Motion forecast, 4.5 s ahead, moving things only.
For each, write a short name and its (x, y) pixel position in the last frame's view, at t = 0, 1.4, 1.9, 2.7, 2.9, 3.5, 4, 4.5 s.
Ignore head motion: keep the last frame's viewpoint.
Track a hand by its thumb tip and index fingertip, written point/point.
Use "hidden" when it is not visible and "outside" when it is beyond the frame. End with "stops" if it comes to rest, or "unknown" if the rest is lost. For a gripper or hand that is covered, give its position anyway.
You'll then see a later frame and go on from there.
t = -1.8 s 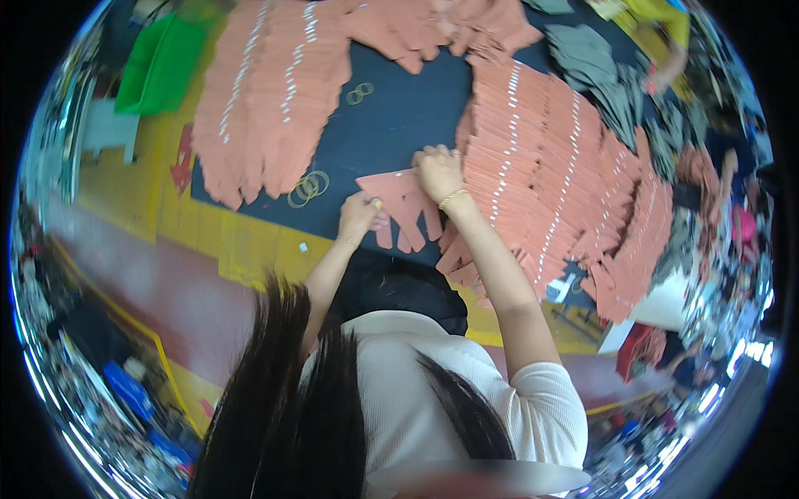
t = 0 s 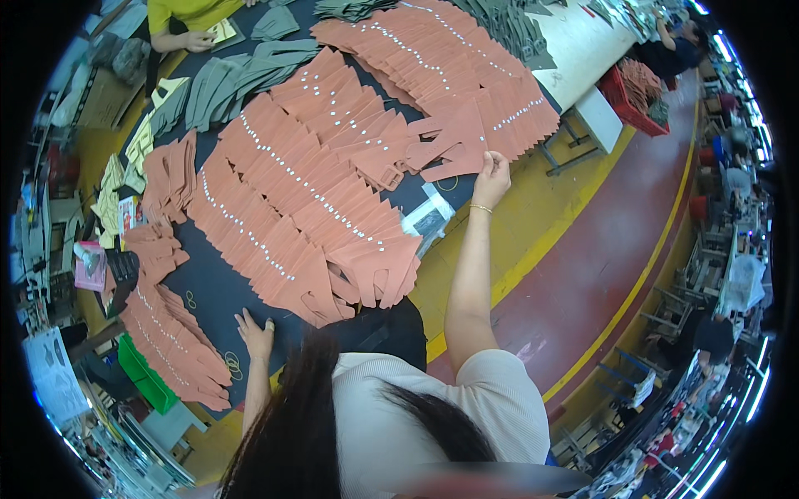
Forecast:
salmon slotted fabric piece: (456, 140) (464, 139) (465, 140) (472, 135) (472, 135) (462, 140) stops
left hand: (269, 321)/(242, 307) (265, 326)/(243, 310) (266, 324)/(242, 311) (279, 319)/(249, 308) (278, 319)/(249, 308) (279, 317)/(250, 303) (273, 313)/(257, 307) (302, 311)/(260, 303)
right hand: (487, 152)/(490, 155) (492, 144)/(495, 147) (493, 145)/(497, 146) (500, 143)/(502, 141) (501, 140)/(506, 133) (305, 179)/(301, 158) (287, 196)/(283, 172) (292, 194)/(287, 173)

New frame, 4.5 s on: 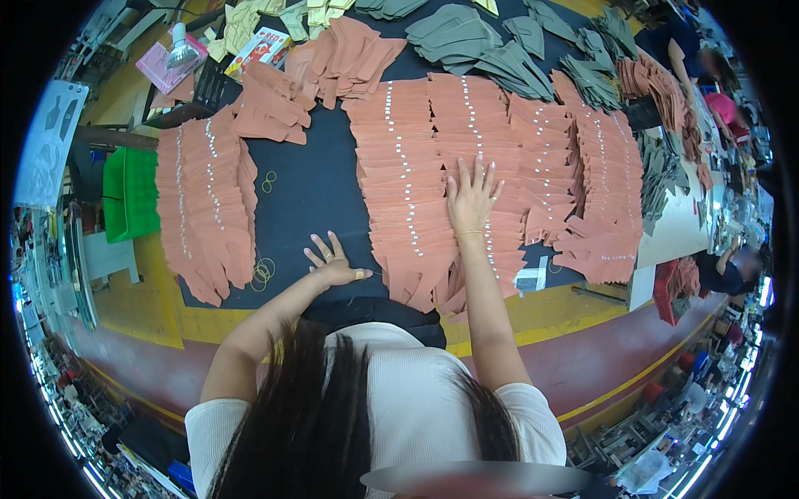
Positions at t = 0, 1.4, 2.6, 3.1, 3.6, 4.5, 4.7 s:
right hand: (451, 179)/(462, 160) (450, 179)/(467, 158) (532, 237)/(540, 219) (508, 299)/(506, 288) (500, 293)/(517, 281) (549, 295)/(543, 282) (551, 291)/(534, 285)

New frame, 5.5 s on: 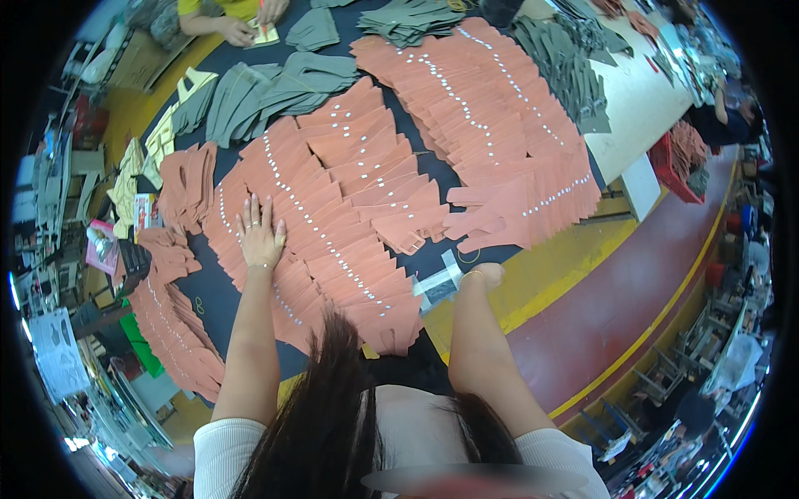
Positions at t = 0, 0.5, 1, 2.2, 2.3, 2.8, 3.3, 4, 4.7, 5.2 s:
salmon slotted fabric piece: (386, 323) (386, 323) (386, 323) (387, 319) (387, 319) (383, 328) (487, 220) (493, 208) (491, 215) (490, 217)
right hand: (496, 269)/(489, 273) (503, 265)/(492, 264) (511, 259)/(505, 255) (405, 297)/(410, 292) (406, 298)/(410, 293) (405, 319)/(404, 316) (514, 228)/(516, 223) (521, 215)/(526, 213) (510, 222)/(516, 219) (395, 296)/(394, 286)

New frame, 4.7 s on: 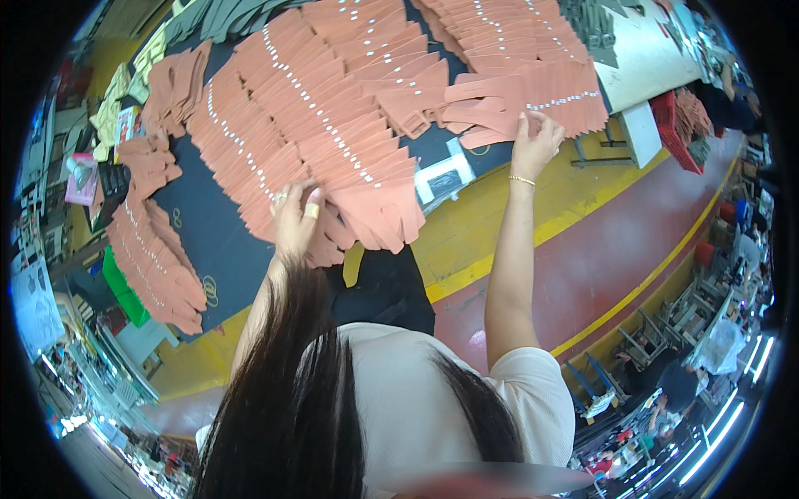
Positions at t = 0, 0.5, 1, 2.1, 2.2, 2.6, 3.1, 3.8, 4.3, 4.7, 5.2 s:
salmon slotted fabric piece: (380, 208) (380, 208) (376, 209) (492, 106) (493, 105) (495, 106) (488, 107) (488, 107) (488, 107) hidden hidden
salmon slotted fabric piece: hidden hidden hidden (374, 201) (374, 201) (374, 201) (374, 201) (372, 202) (425, 152) (486, 112) (487, 109)
left hand: (317, 193)/(314, 184) (317, 201)/(315, 189) (299, 209)/(272, 186) unknown
right hand: (519, 118)/(526, 117) (393, 186)/(393, 175) (390, 186)/(394, 180) (518, 117)/(525, 118) (520, 116)/(526, 116) (522, 115)/(529, 118) (482, 120)/(486, 116) (387, 182)/(391, 175) (464, 153)/(470, 151) (516, 122)/(522, 125) (517, 120)/(525, 122)

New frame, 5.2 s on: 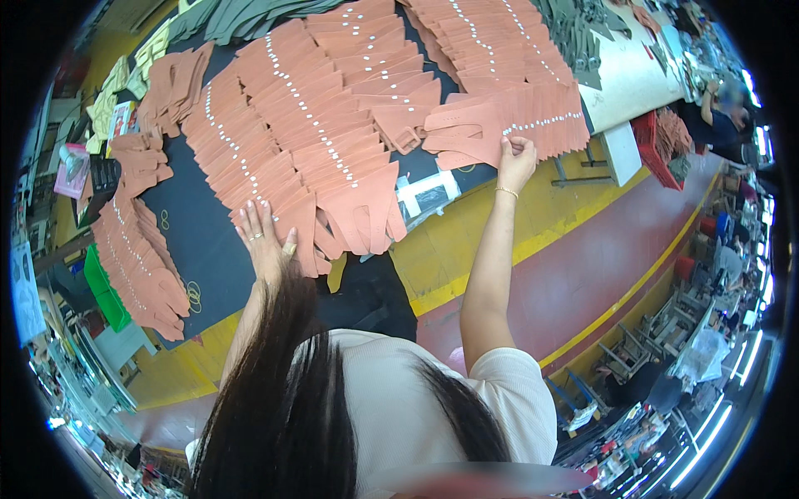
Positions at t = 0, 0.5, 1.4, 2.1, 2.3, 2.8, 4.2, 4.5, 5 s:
bundle of salmon fabric pieces: (175, 87) (175, 87) (195, 78) (131, 70) (88, 128) (118, 259) (127, 272) (148, 280) (192, 243)
yellow rubber band: hidden hidden hidden (169, 38) (152, 86) (192, 196) (205, 150) (187, 171) (164, 203)
left hand: (293, 230)/(263, 201) (293, 228)/(257, 200) (164, 55)/(170, 77) (132, 69)/(131, 58) (105, 146)/(91, 129) (148, 273)/(138, 263) (135, 269)/(145, 246) (161, 271)/(170, 248) (194, 229)/(187, 220)
right hand: (503, 139)/(510, 141) (475, 116)/(481, 110) (222, 179)/(222, 171) (190, 144)/(187, 139) (136, 134)/(134, 124) (179, 218)/(177, 205) (184, 153)/(186, 152) (173, 181)/(183, 175) (197, 185)/(203, 173)

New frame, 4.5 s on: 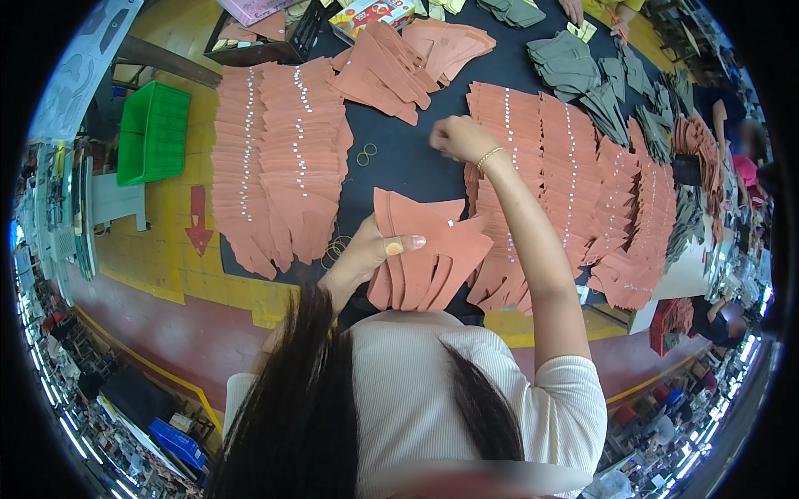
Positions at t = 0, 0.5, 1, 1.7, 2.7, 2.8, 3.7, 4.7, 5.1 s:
bundle of salmon fabric pieces: (424, 249) (406, 212) (392, 215) (404, 210) (386, 150) stops
yellow rubber band: (426, 133) (366, 133) (366, 133) (366, 133) hidden hidden hidden hidden hidden
small stack of salmon fabric pieces: hidden hidden hidden (383, 281) (401, 226) (402, 225) (408, 231) stops
left hand: (421, 240)/(423, 215) (394, 191)/(375, 170) (376, 206)/(351, 183) (378, 193)/(375, 192) (374, 174)/(371, 150) (383, 190)/(379, 168) (388, 213)/(382, 200) (386, 216)/(376, 199) (387, 227)/(377, 209)
right hand: (430, 139)/(436, 140) (450, 166)/(452, 157) (414, 209)/(435, 186) (416, 284)/(417, 276) (423, 218)/(427, 192) (428, 202)/(431, 181) (429, 149)/(431, 143) (440, 164)/(437, 145) (444, 166)/(446, 163)

